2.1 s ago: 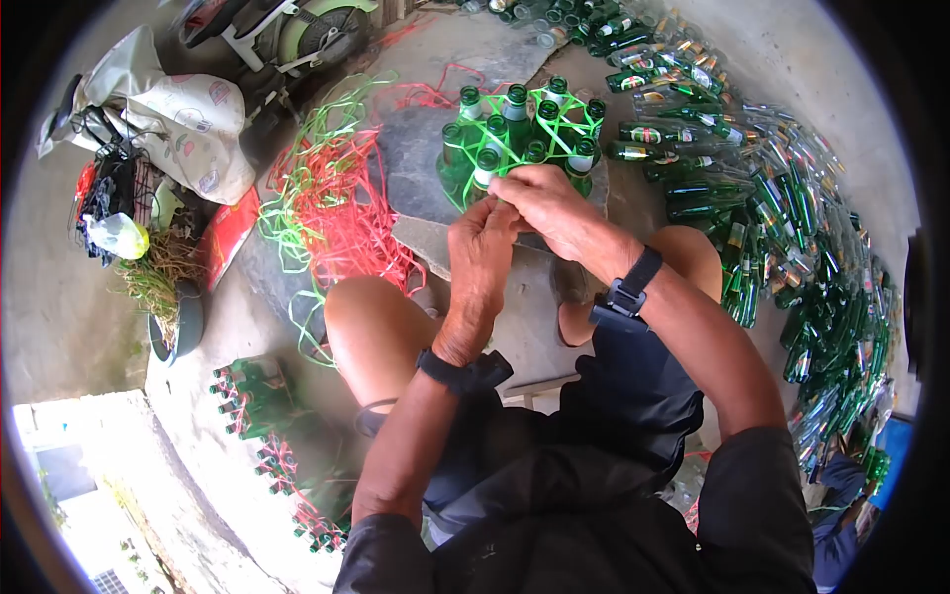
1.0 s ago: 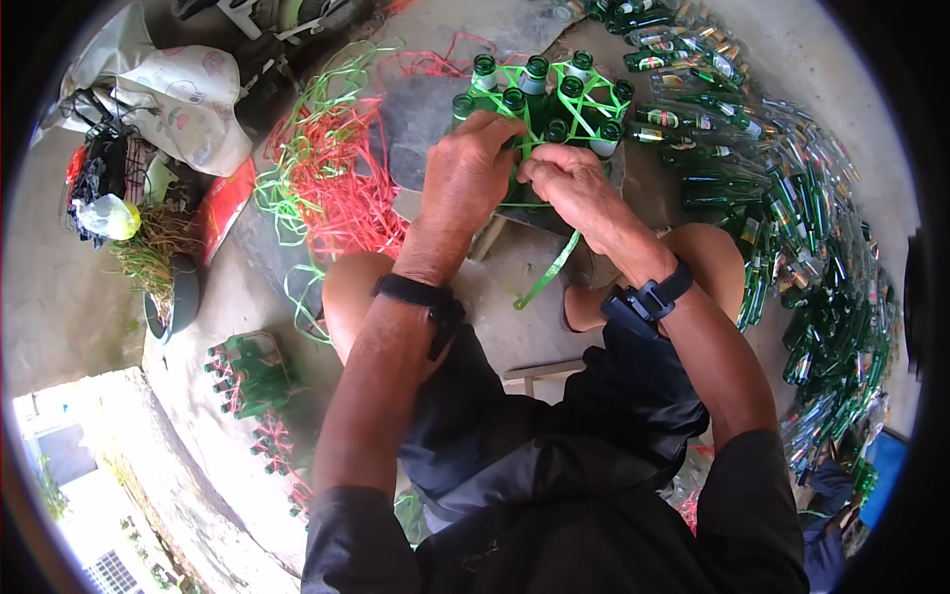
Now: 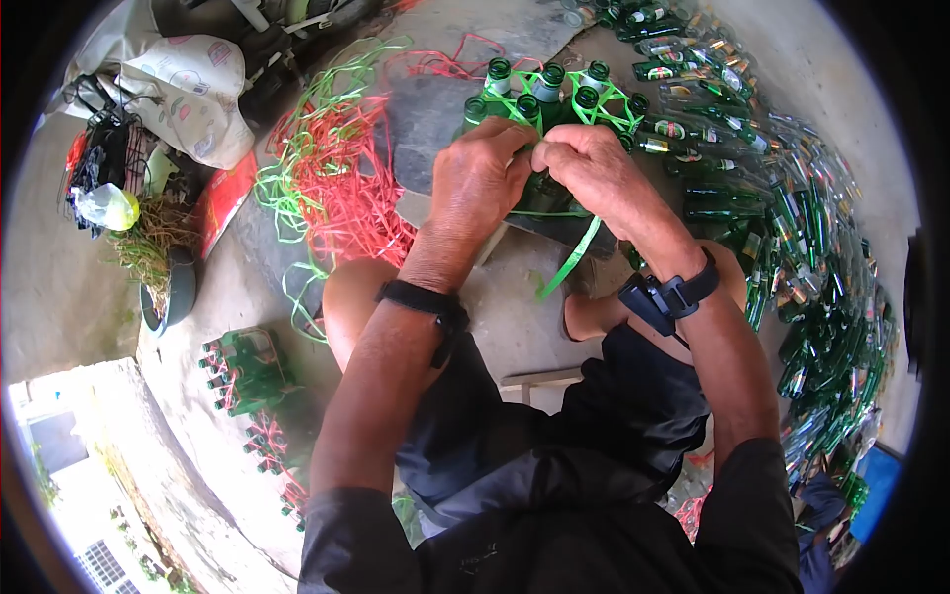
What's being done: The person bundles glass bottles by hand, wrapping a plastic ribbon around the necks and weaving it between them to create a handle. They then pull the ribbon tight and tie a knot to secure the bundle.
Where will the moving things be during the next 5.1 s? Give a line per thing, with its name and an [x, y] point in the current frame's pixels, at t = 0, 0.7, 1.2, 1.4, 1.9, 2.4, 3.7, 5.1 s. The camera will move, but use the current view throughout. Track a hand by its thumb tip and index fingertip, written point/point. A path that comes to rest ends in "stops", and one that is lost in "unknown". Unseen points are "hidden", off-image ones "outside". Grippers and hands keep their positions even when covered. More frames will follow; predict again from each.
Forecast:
right hand: [542, 150]/[541, 169] [577, 117]/[584, 131] [561, 105]/[566, 107] [559, 105]/[559, 107] [556, 117]/[561, 120] [555, 122]/[549, 123] [547, 113]/[539, 92] [552, 104]/[541, 92]

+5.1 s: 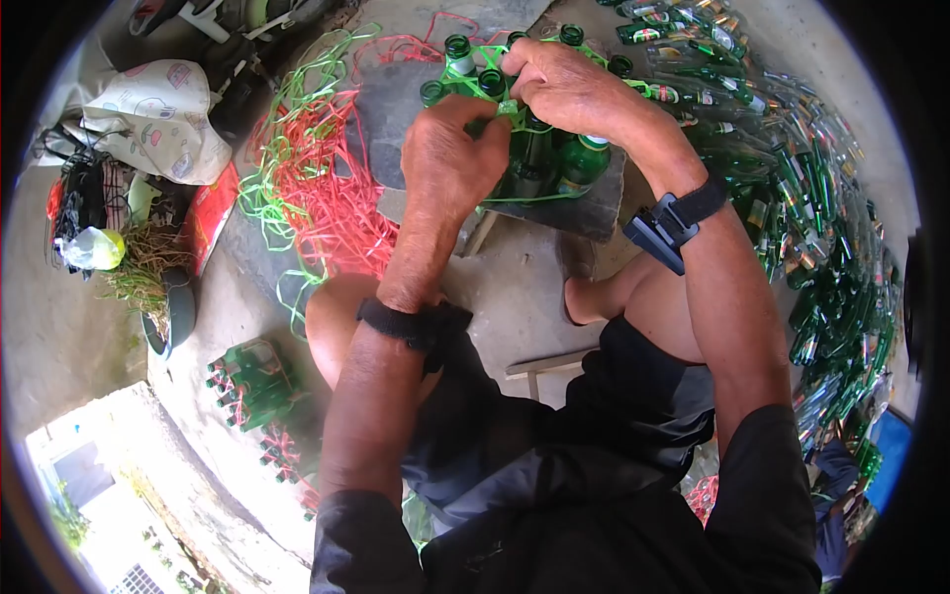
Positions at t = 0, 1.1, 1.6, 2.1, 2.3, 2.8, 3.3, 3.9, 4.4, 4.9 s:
right hand: [526, 82]/[512, 70] [526, 116]/[518, 101] [524, 98]/[520, 101] [532, 112]/[532, 109] [528, 119]/[531, 115] [519, 117]/[526, 117] [523, 116]/[529, 116] [530, 116]/[536, 112] [523, 120]/[532, 117] [534, 136]/[534, 136]

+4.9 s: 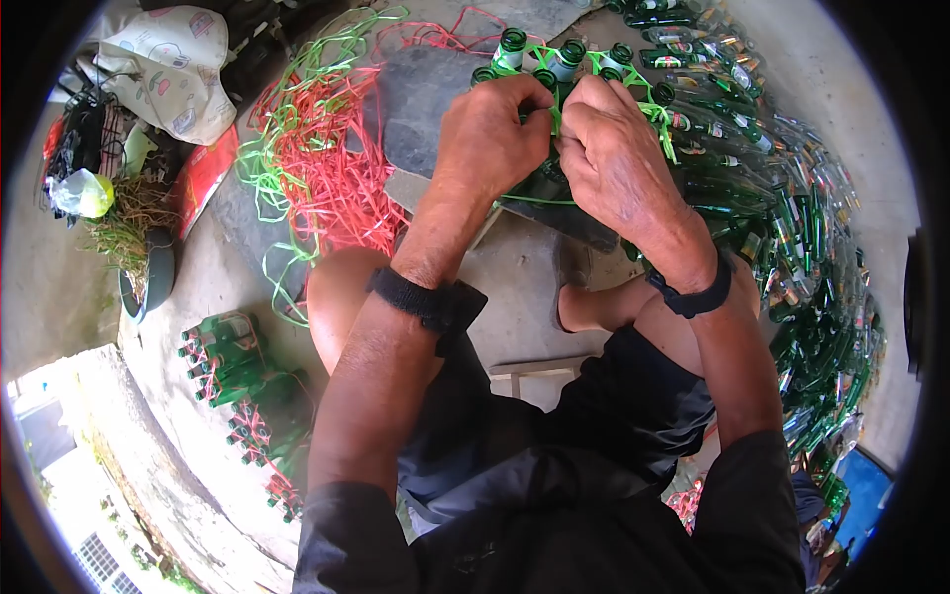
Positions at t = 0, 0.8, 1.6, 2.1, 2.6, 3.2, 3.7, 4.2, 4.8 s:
green plastic ribbon: [555, 117] [555, 132] stops
right hand: [578, 137]/[580, 137] [570, 193]/[568, 195] [559, 223]/[564, 223] [554, 205]/[556, 201] [550, 167]/[554, 185] [572, 170]/[574, 176] [567, 174]/[569, 178] [593, 188]/[593, 191] [565, 191]/[567, 191]

